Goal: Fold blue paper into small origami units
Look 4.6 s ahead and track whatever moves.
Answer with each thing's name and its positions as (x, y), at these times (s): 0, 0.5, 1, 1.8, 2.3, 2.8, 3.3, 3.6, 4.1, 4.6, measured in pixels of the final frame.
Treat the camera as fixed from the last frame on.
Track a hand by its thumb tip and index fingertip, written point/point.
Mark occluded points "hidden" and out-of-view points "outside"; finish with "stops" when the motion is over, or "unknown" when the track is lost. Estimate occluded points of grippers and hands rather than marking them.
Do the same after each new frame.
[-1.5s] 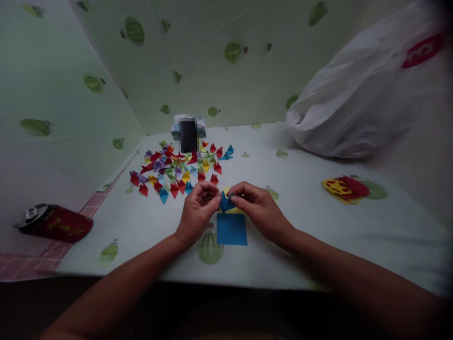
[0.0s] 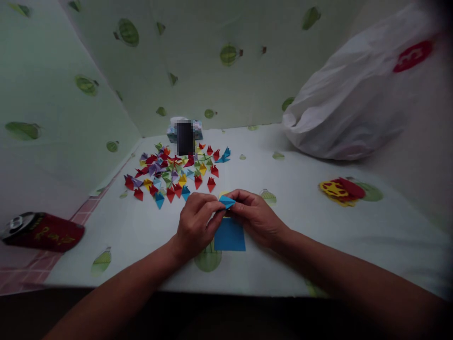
folded blue origami piece: (226, 202) (226, 202) (225, 211) (227, 215) stops
right hand: (226, 205)/(228, 203) (226, 207)/(226, 196) (226, 206)/(226, 202) (227, 208)/(229, 211) stops

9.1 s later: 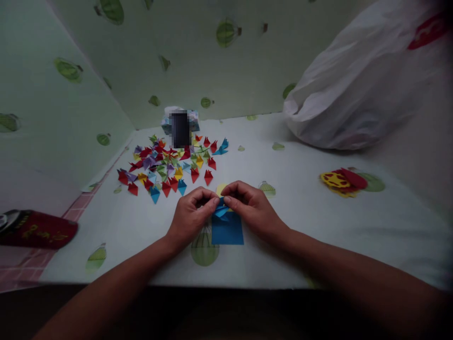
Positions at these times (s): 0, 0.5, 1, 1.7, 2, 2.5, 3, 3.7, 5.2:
folded blue origami piece: (222, 209) (222, 210) (221, 211) (224, 212) (226, 213) (227, 214) (223, 209) (215, 197) (218, 200)
left hand: (219, 199)/(217, 204) (219, 200)/(218, 204) (218, 200)/(218, 205) (219, 201)/(219, 205) (221, 203)/(220, 207) (223, 203)/(220, 207) (220, 199)/(217, 204) (209, 191)/(208, 195) (214, 204)/(217, 199)
right hand: (223, 198)/(223, 199) (225, 199)/(225, 202) (228, 196)/(224, 201) (225, 197)/(227, 205) (228, 195)/(230, 207) (228, 193)/(229, 205) (231, 186)/(228, 200) (217, 207)/(219, 201) (221, 202)/(227, 204)

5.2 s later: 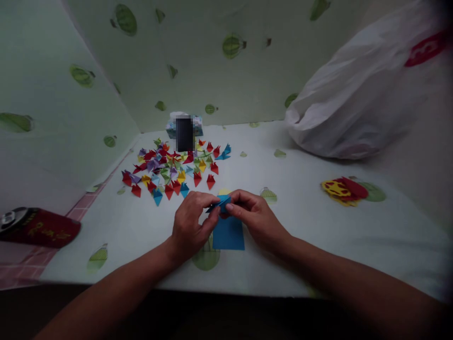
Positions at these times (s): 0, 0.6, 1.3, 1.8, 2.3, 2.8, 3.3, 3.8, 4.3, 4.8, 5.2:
folded blue origami piece: (221, 204) (223, 202) (218, 200) (222, 203) (223, 207) (219, 200) (216, 199) (210, 193) (218, 200) (222, 205) (221, 207)
left hand: (217, 208)/(220, 203) (221, 205)/(217, 204) (218, 199)/(214, 201) (222, 205)/(216, 205) (223, 208)/(218, 204) (222, 206)/(210, 194) (221, 205)/(209, 192) (211, 196)/(201, 188) (219, 206)/(214, 191) (222, 210)/(218, 196) (222, 213)/(219, 195)
right hand: (224, 206)/(230, 209) (226, 205)/(230, 209) (225, 203)/(225, 188) (224, 204)/(227, 206) (225, 205)/(228, 202) (220, 211)/(229, 218) (222, 211)/(226, 218) (224, 209)/(228, 217) (223, 210)/(223, 209) (228, 204)/(230, 200) (227, 207)/(226, 203)

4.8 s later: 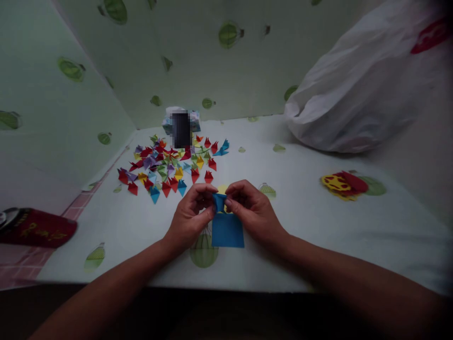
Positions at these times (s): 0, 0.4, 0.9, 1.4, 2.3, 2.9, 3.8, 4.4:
folded blue origami piece: (219, 202) (219, 204) (215, 200) (217, 203) (219, 203) (216, 206) (218, 210) (219, 212)
left hand: (219, 207)/(215, 192) (220, 210)/(216, 192) (218, 204)/(214, 187) (219, 204)/(215, 187) (216, 198)/(212, 195) (216, 199)/(211, 201) (220, 202)/(213, 204) (220, 201)/(213, 204)
right hand: (225, 201)/(228, 197) (225, 204)/(223, 199) (223, 206)/(224, 203) (223, 207)/(219, 199) (221, 208)/(213, 209) (216, 216)/(209, 213) (218, 206)/(224, 208) (219, 203)/(224, 206)

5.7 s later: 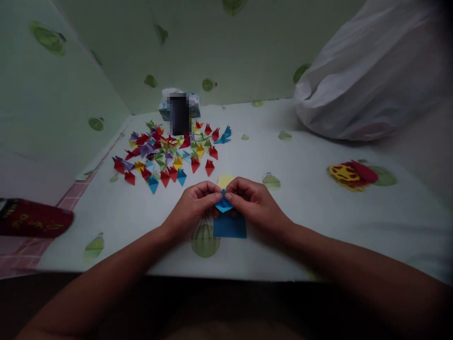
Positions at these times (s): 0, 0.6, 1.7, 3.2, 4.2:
folded blue origami piece: (224, 202) (224, 203) (227, 209) (219, 191) (223, 191)
left hand: (228, 196)/(222, 197) (227, 195)/(223, 197) (230, 198)/(225, 199) (214, 186)/(208, 189) (216, 193)/(214, 200)
right hand: (224, 196)/(229, 200) (225, 195)/(230, 201) (227, 193)/(231, 204) (224, 197)/(219, 199) (226, 193)/(236, 193)

